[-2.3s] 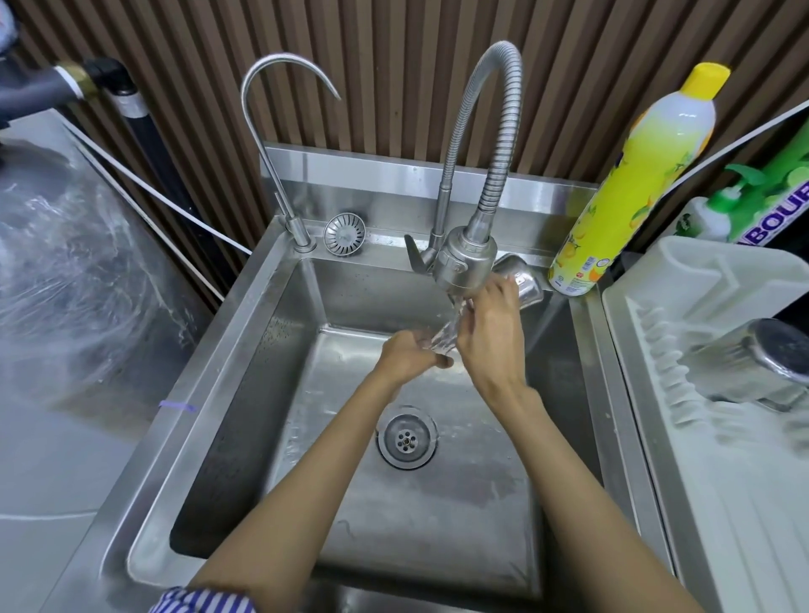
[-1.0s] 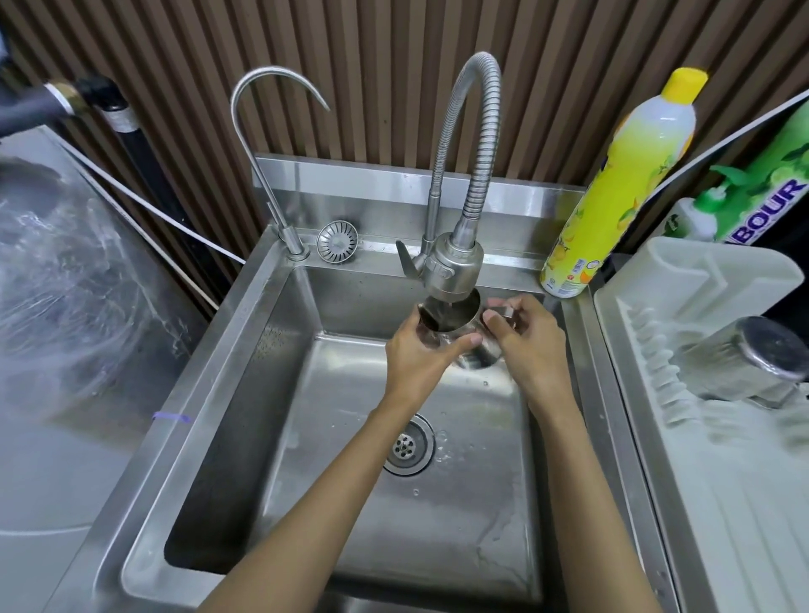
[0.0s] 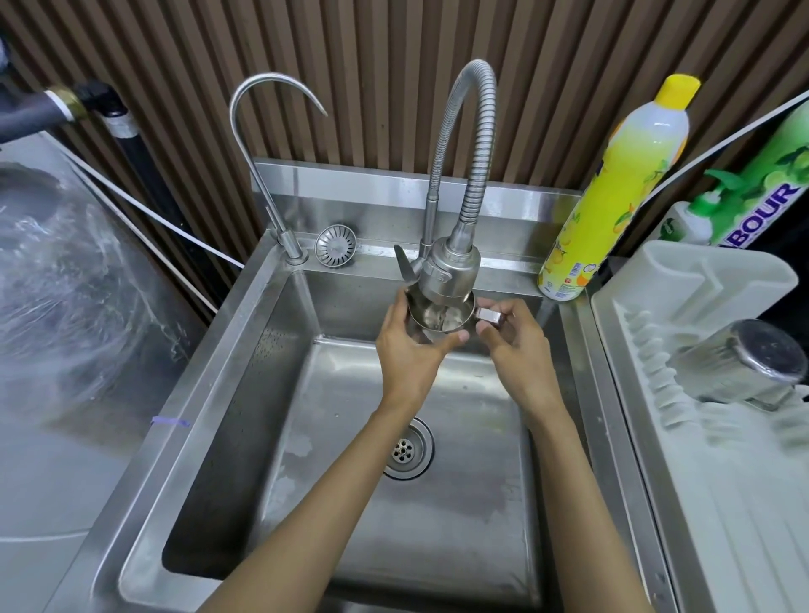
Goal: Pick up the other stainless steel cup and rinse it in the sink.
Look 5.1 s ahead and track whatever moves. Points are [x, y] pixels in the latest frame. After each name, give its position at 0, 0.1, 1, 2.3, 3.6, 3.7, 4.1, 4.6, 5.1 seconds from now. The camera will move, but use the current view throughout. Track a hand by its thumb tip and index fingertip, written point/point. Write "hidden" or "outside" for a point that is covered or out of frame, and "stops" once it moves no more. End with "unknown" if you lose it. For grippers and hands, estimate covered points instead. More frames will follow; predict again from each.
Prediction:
stainless steel cup with handle: [441, 315] [435, 312] [436, 305] [435, 341] [440, 310] [433, 308] [447, 339] [426, 305] [443, 313]
left hand: [474, 334]/[432, 292] [466, 335]/[424, 273] [469, 328]/[427, 259] [477, 330]/[424, 304] [471, 331]/[424, 265] [463, 328]/[418, 261] [471, 333]/[441, 304] [460, 325]/[420, 267] [485, 324]/[430, 272]
right hand: [480, 322]/[481, 313] [468, 328]/[472, 324] [473, 314]/[472, 317] [473, 321]/[472, 334] [476, 316]/[481, 314] [467, 320]/[469, 320] [484, 311]/[488, 320] [465, 316]/[463, 322] [486, 300]/[495, 308]

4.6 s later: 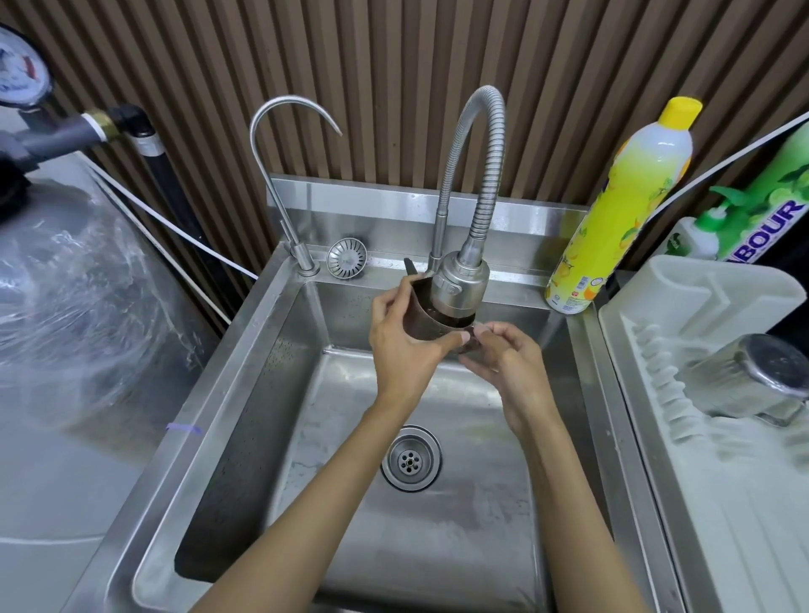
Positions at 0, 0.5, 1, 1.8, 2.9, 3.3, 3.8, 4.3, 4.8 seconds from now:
stainless steel cup with handle: [436, 317] [453, 325] [438, 355] [439, 356] [463, 345] [437, 320] [453, 338] [430, 348] [452, 320]
left hand: [470, 337]/[431, 280] [494, 336]/[440, 285] [475, 343]/[434, 314] [471, 345]/[431, 317] [483, 353]/[453, 318] [472, 342]/[432, 283] [482, 357]/[445, 319] [472, 336]/[430, 303] [488, 340]/[445, 271]
right hand: [474, 328]/[472, 334] [495, 312]/[504, 320] [475, 331]/[481, 342] [473, 331]/[483, 346] [493, 327]/[503, 335] [473, 334]/[475, 336] [490, 330]/[499, 337] [472, 330]/[475, 338] [489, 327]/[497, 329]

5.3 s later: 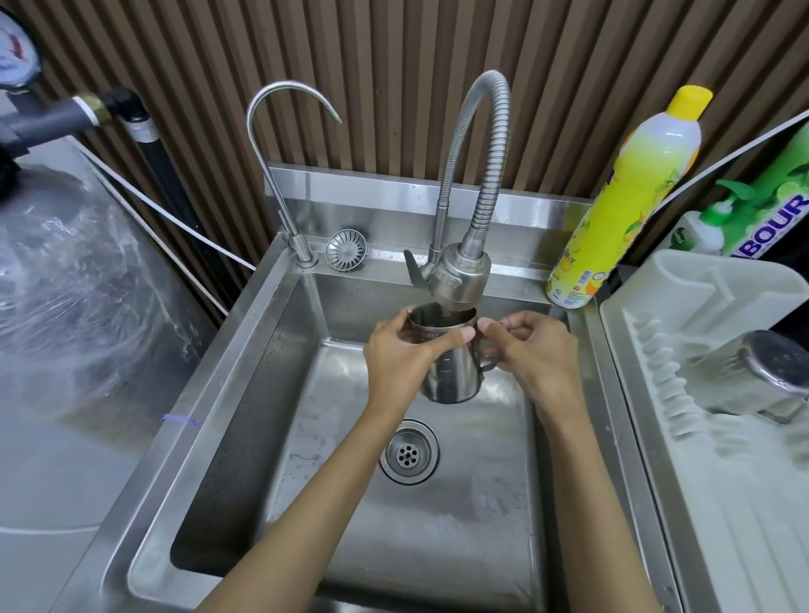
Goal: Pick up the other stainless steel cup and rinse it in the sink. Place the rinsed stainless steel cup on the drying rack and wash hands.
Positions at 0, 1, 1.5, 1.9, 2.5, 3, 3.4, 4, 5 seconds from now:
stainless steel cup with handle: [447, 353] [450, 353] [432, 302] [436, 353] [471, 341] [448, 331] [555, 343] outside outside
left hand: [476, 335]/[444, 314] [472, 339]/[449, 320] [474, 329]/[427, 263] [456, 311]/[441, 324] [485, 364]/[465, 320] [473, 315]/[436, 306] [526, 316]/[530, 302] outside/[808, 383] [512, 319]/[529, 331]
right hand: [477, 318]/[490, 335] [480, 316]/[492, 331] [474, 317]/[478, 323] [470, 315]/[483, 346] [491, 362]/[486, 365] [432, 387]/[452, 312] [511, 352]/[565, 309] [796, 440]/outside [588, 339]/[602, 329]

